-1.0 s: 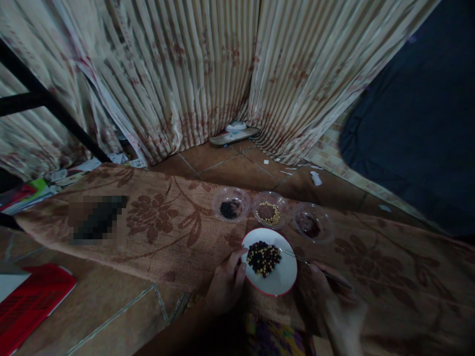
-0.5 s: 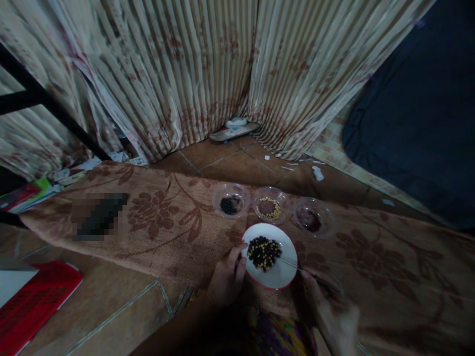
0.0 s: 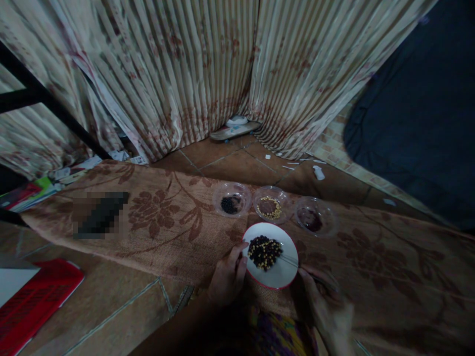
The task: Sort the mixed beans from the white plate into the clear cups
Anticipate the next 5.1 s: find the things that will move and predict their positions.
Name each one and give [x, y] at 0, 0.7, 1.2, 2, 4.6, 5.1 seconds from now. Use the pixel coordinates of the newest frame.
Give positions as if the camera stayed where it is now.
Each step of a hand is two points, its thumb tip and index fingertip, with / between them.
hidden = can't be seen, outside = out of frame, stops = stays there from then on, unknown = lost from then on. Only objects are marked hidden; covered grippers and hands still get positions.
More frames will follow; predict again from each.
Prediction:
pair of metal chopsticks: [306, 271] [305, 273] [305, 272] [296, 275] [308, 279] [312, 275]
right hand: [303, 272]/[301, 272] [301, 274]/[299, 273] [301, 274]/[298, 273] [293, 279]/[286, 273] [308, 279]/[305, 275] [310, 275]/[308, 271]

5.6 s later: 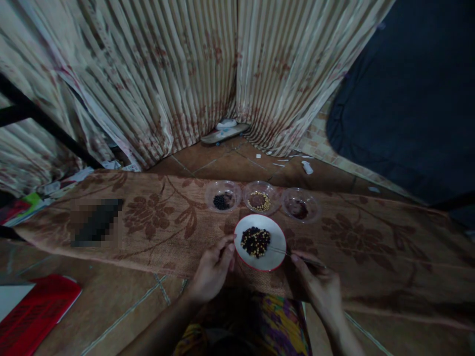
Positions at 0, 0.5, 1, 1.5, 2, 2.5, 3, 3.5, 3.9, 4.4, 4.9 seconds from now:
pair of metal chopsticks: [295, 257] [277, 250] [267, 245] [268, 245] [319, 230] [324, 231] [294, 259] [292, 258] [289, 259] [289, 259] [295, 255]
left hand: [234, 242]/[239, 237] [218, 245]/[223, 242] [221, 247]/[226, 247] stops
right hand: [294, 256]/[292, 255] [272, 250]/[271, 250] [265, 245]/[265, 245] [266, 244]/[265, 246] [306, 225]/[309, 228] [315, 227]/[317, 227] [289, 258]/[290, 257] [288, 258]/[289, 259] [286, 260]/[286, 259] [285, 260]/[285, 260] [291, 255]/[292, 255]

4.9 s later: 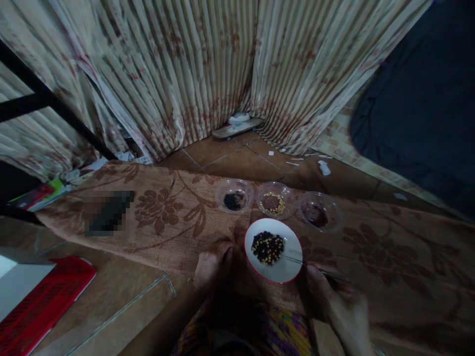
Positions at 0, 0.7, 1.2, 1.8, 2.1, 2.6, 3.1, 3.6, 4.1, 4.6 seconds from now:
pair of metal chopsticks: [313, 268] [328, 231] [318, 270] [307, 264] [304, 264] [304, 265] [305, 266] [305, 242] [280, 214] [314, 263]
right hand: [308, 268]/[309, 267] [313, 227]/[313, 226] [313, 269]/[311, 266] [302, 266]/[297, 260] [297, 263]/[292, 258] [298, 264]/[293, 259] [299, 268]/[294, 261] [297, 239]/[292, 236] [275, 213]/[272, 211] [309, 263]/[306, 259]

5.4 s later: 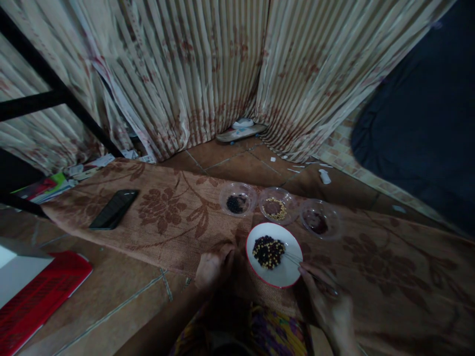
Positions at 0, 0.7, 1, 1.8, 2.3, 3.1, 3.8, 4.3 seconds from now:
pair of metal chopsticks: [307, 271] [308, 272] [323, 271] [337, 263] [310, 262] [304, 261] [301, 260] [326, 260]
right hand: [303, 272]/[299, 269] [304, 271]/[300, 270] [314, 268]/[314, 267] [323, 256]/[325, 257] [305, 260]/[302, 260] [300, 261]/[296, 259] [298, 261]/[294, 259] [316, 256]/[314, 256]

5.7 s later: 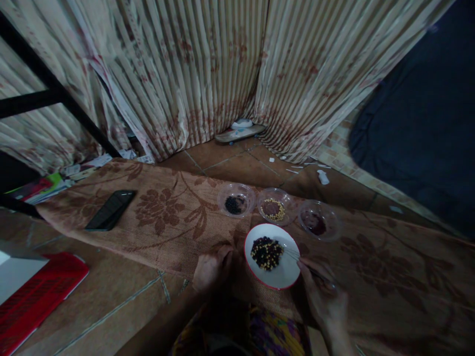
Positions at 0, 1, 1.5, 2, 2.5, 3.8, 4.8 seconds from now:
pair of metal chopsticks: [307, 267] [309, 266] [315, 230] [314, 261] [305, 269] [321, 264] [310, 271]
right hand: [301, 264]/[298, 263] [302, 263]/[301, 263] [307, 225]/[305, 226] [308, 260]/[309, 258] [302, 267]/[300, 264] [309, 258]/[309, 257] [304, 269]/[302, 267]

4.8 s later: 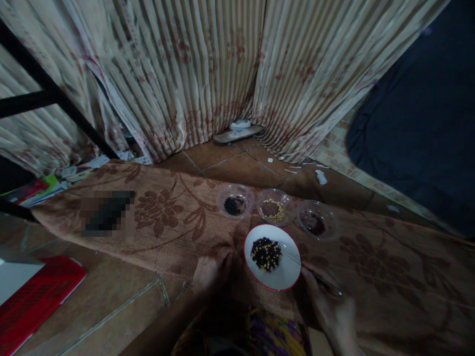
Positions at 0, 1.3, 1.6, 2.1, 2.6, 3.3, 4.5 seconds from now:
pair of metal chopsticks: [310, 272] [305, 269] [304, 253] [283, 220] [312, 264] [303, 266] [316, 234]
right hand: [304, 270]/[301, 267] [299, 267]/[296, 265] [297, 252]/[295, 250] [275, 217]/[274, 215] [307, 266]/[307, 262] [299, 265]/[296, 264] [306, 230]/[302, 228]

